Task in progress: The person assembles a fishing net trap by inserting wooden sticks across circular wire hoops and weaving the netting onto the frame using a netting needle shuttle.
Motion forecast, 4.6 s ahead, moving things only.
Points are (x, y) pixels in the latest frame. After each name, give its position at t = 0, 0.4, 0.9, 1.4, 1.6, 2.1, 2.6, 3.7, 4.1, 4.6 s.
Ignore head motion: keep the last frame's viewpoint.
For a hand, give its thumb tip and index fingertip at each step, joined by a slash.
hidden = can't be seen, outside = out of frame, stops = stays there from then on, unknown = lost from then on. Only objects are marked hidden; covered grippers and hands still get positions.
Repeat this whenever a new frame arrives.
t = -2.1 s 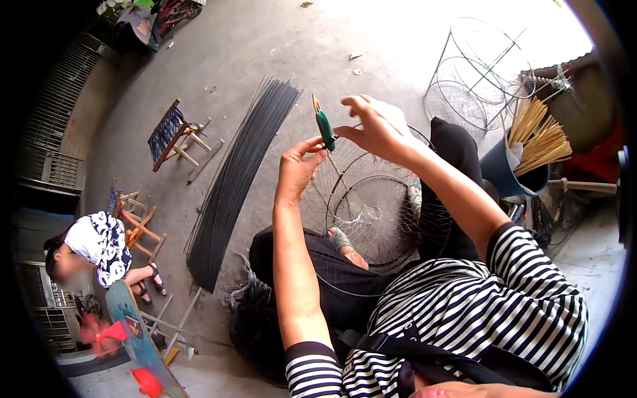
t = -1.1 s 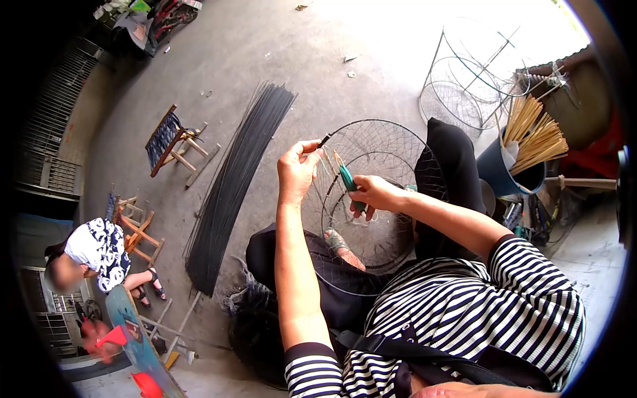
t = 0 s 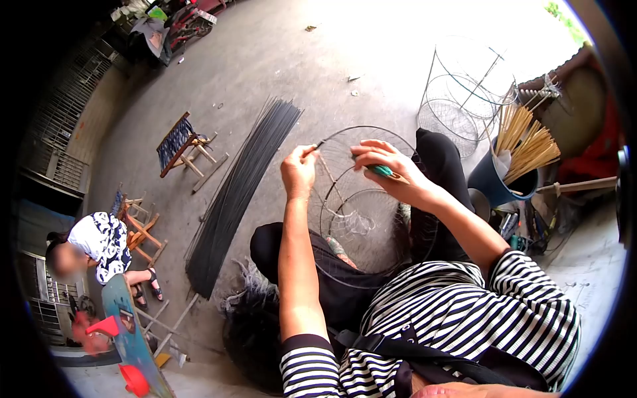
netting shuttle with green twine: (379, 169) (356, 163) (343, 184) (522, 267) (495, 268) (327, 171) (287, 125) (334, 161) (339, 99) (369, 160)
left hand: (316, 153)/(313, 147) (317, 148)/(313, 144) (300, 160)/(296, 153) (303, 155)/(300, 148) (308, 151)/(307, 145) (305, 163)/(300, 151) (307, 162)/(301, 148) (312, 158)/(303, 136) (314, 158)/(305, 136) (311, 155)/(311, 147)
right hand: (362, 180)/(358, 171) (350, 175)/(349, 162) (349, 194)/(348, 182) (526, 262)/(522, 281) (499, 265)/(507, 280) (336, 184)/(344, 179) (283, 137)/(292, 134) (325, 161)/(319, 148) (319, 106)/(319, 101) (352, 171)/(346, 169)

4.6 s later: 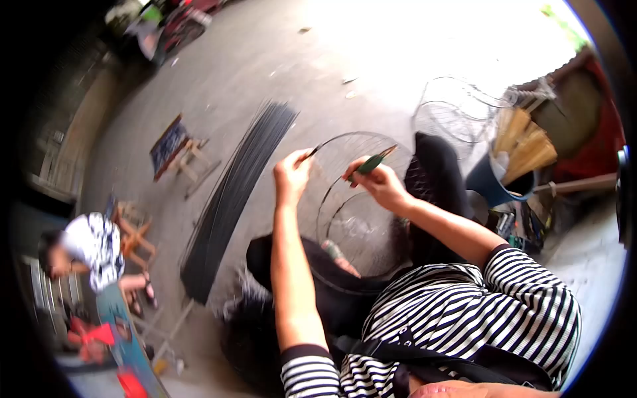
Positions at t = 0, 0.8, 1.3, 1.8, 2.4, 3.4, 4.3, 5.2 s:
netting shuttle with green twine: (370, 164) (457, 249) (335, 182) (300, 146) (270, 138) (357, 158) (356, 187) (323, 103)
left hand: (310, 159)/(310, 151) (308, 162)/(308, 152) (307, 170)/(304, 155) (307, 168)/(304, 151) (308, 165)/(297, 143) (305, 156)/(303, 151) (310, 165)/(305, 158) (297, 171)/(295, 153)
right hand: (353, 175)/(348, 173) (466, 253)/(470, 271) (343, 195)/(352, 191) (323, 177)/(317, 165) (263, 153)/(268, 157) (347, 167)/(346, 156) (365, 203)/(371, 206) (319, 102)/(317, 104)

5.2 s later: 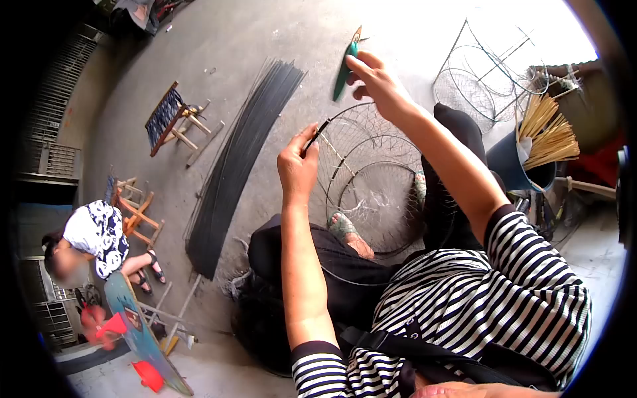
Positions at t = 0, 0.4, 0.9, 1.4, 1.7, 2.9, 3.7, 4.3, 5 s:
netting shuttle with green twine: (347, 65) (361, 153) (399, 122) (428, 208) (342, 158) (417, 40) (330, 149) (344, 84) (358, 149)
left hand: (313, 146)/(310, 124) (313, 143)/(317, 124) (313, 128)/(309, 122) (315, 131)/(311, 125) (312, 143)/(307, 137) (318, 130)/(312, 123) (317, 142)/(310, 131) (309, 150)/(312, 126) (316, 154)/(324, 128)
right hand: (343, 64)/(339, 66) (376, 162)/(374, 155) (397, 127)/(393, 125) (432, 231)/(432, 234) (351, 169)/(359, 170) (398, 87)/(384, 80) (342, 165)/(350, 168) (339, 77)/(340, 95) (360, 161)/(369, 154)

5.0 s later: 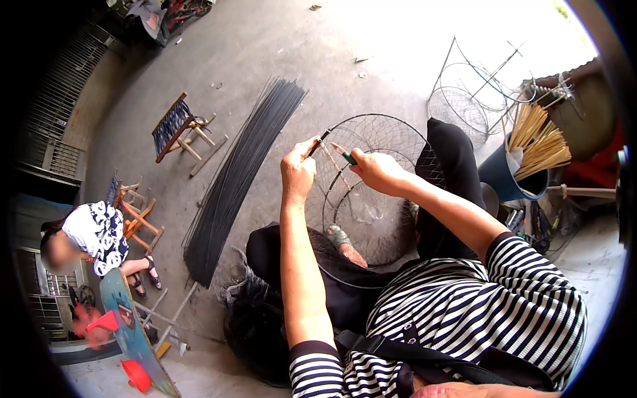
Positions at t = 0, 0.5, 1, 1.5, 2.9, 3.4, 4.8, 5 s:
netting shuttle with green twine: (349, 158) (360, 123) (375, 248) (327, 120) (342, 107) (353, 112) (351, 164) (342, 157)
left hand: (310, 161)/(318, 138) (315, 148)/(312, 138) (313, 142)/(312, 134) (319, 130)/(316, 127) (316, 130)/(315, 134) (322, 129)/(321, 131) (311, 147)/(310, 137) (314, 148)/(309, 135)
right hand: (351, 169)/(359, 163) (356, 128)/(345, 129) (380, 253)/(382, 250) (324, 134)/(339, 137) (346, 115)/(349, 115) (359, 117)/(364, 114) (354, 186)/(362, 184) (347, 171)/(358, 171)

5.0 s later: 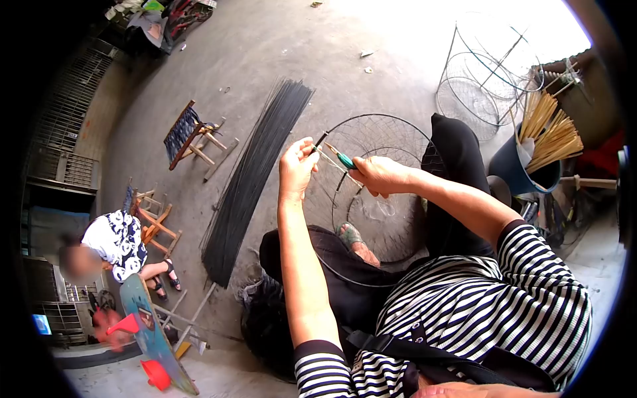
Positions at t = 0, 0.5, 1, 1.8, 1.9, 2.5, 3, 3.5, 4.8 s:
netting shuttle with green twine: (345, 160) (310, 132) (355, 145) (345, 157) (380, 107) (377, 180) (306, 149) (336, 100) (335, 143)
left hand: (317, 153)/(312, 140) (324, 151)/(321, 137) (316, 154)/(314, 141) (306, 145)/(304, 141) (303, 144)/(303, 142) (309, 150)/(307, 143) (309, 164)/(306, 153) (308, 159)/(307, 142) (309, 154)/(308, 145)
right hand: (351, 175)/(362, 173) (313, 143)/(316, 132) (348, 145)/(344, 141) (331, 158)/(332, 150) (352, 147)/(344, 163) (376, 202)/(381, 204) (322, 170)/(319, 167) (323, 97)/(324, 109) (321, 155)/(313, 140)

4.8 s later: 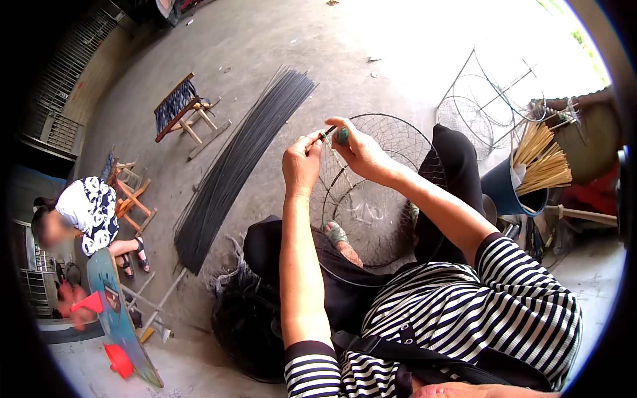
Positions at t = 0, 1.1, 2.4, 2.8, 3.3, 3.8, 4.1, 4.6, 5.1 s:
netting shuttle with green twine: (342, 136) (303, 227) (292, 260) (338, 201) (404, 210) stops
wire hoop net trap: (376, 199) (363, 195) (371, 197) stops
dark-bladed knife: hidden hidden hidden (482, 211) (503, 198) (400, 148) (354, 142) (463, 108) (492, 209)
left hand: (320, 141)/(320, 131) (330, 130)/(326, 128) (485, 189)/(430, 71) (497, 339)/(535, 248) (503, 315)/(538, 287) (348, 148)/(343, 145) (346, 156)/(358, 156) (342, 163)/(352, 167) (363, 183)/(366, 189)
right hand: (335, 143)/(329, 125) (398, 220)/(395, 207) (479, 220)/(482, 218) (488, 224)/(489, 221) (493, 197)/(493, 194) (423, 169)/(413, 152) (375, 148)/(363, 140) (467, 136)/(463, 121) (485, 225)/(490, 213)

